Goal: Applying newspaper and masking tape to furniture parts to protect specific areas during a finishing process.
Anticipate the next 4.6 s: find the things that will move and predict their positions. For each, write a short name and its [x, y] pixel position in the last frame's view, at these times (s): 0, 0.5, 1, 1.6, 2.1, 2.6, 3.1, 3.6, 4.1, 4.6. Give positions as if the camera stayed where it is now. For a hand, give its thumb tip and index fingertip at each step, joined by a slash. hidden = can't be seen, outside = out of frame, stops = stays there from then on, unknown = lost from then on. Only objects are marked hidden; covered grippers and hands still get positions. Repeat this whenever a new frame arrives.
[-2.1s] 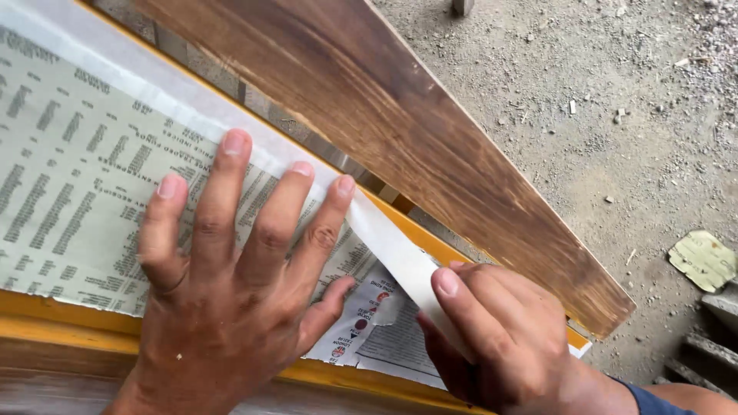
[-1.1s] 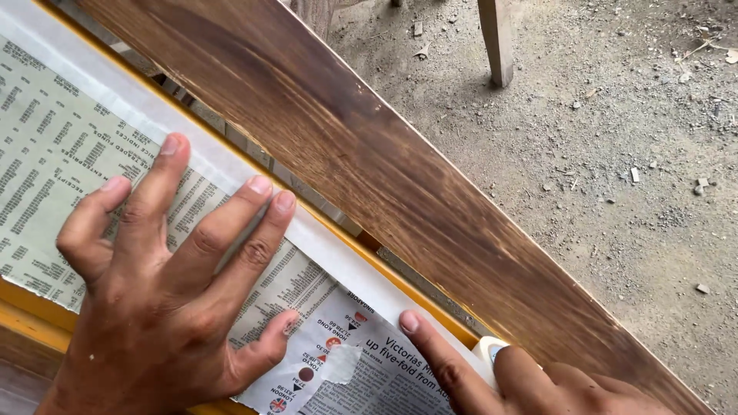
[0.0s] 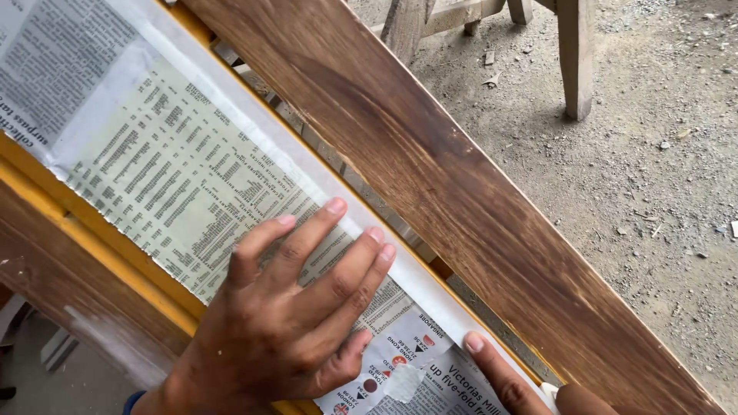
roll of white masking tape: hidden hidden [546, 405] [521, 392] outside outside outside outside outside outside
left hand: [363, 326]/[380, 250] [374, 328]/[383, 248] [381, 330]/[393, 249] [434, 383]/[445, 296] [433, 377]/[430, 293] [440, 372]/[432, 298] [437, 368]/[435, 302] [460, 384]/[455, 311] outside/[536, 373] outside/[541, 366]

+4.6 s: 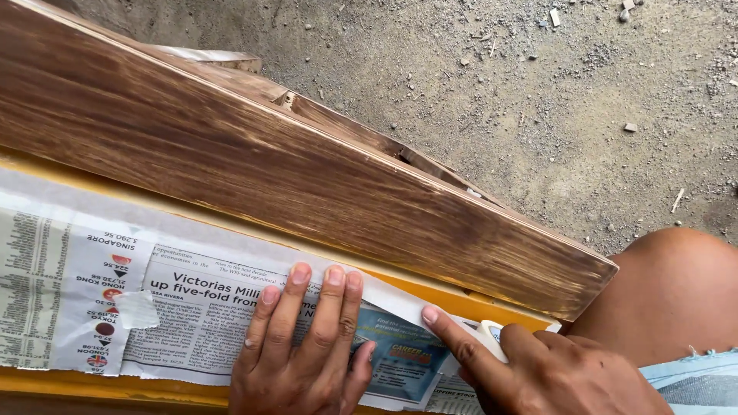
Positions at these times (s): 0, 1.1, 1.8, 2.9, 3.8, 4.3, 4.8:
roll of white masking tape: [494, 339] hidden hidden hidden [540, 368] [551, 366] [556, 362]
left hand: [368, 345]/[354, 281] [361, 337]/[343, 278] [360, 342]/[342, 277] [376, 340]/[364, 277] [398, 378]/[394, 319] [403, 382]/[400, 320] [459, 389]/[470, 328]
right hand: [493, 373]/[440, 324] [508, 398]/[463, 338] [501, 381]/[452, 324] [467, 368]/[435, 296] outside/[482, 347] [519, 409]/[483, 337] [517, 407]/[495, 323]

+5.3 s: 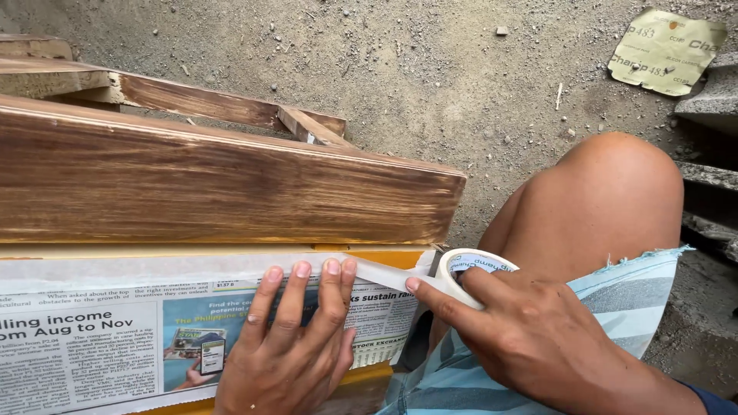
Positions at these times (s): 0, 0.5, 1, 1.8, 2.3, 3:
roll of white masking tape: [475, 274] [470, 257] [477, 232] [467, 234] [466, 233] [443, 250]
left hand: [350, 330]/[348, 266] [354, 328]/[345, 265] [359, 318]/[348, 256] [349, 314]/[360, 258] [359, 311]/[365, 252] [399, 319]/[397, 251]
right hand: [467, 329]/[416, 279] [475, 300]/[426, 257] [470, 284]/[414, 243] [466, 279]/[397, 242] [463, 279]/[397, 243] [419, 253]/[418, 232]

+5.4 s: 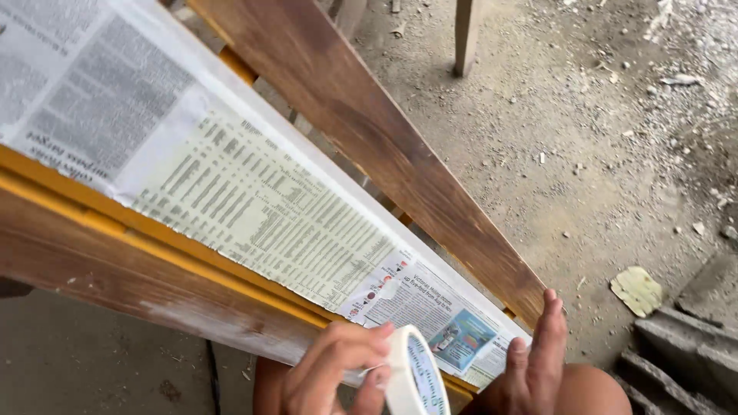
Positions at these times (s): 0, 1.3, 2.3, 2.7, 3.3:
roll of white masking tape: [414, 373] outside [32, 312] [36, 295] [73, 296]
left hand: [385, 358]/[375, 356] [292, 410]/[278, 410] outside outside [38, 294]/[37, 305]
right hand: [520, 335]/[557, 300] [466, 311]/[481, 290] outside/[47, 27] outside outside

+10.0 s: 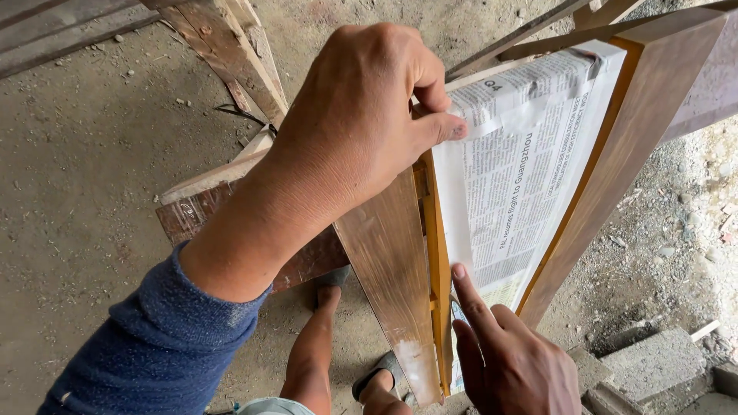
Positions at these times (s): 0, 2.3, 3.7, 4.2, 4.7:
roll of white masking tape: [459, 312] [335, 246] hidden hidden hidden
left hand: [467, 125]/[431, 117] [391, 225]/[375, 125] unknown
right hand: [454, 335]/[463, 275] [375, 273]/[385, 255] [416, 334]/[426, 291] [415, 327]/[424, 285] [411, 332]/[422, 288]

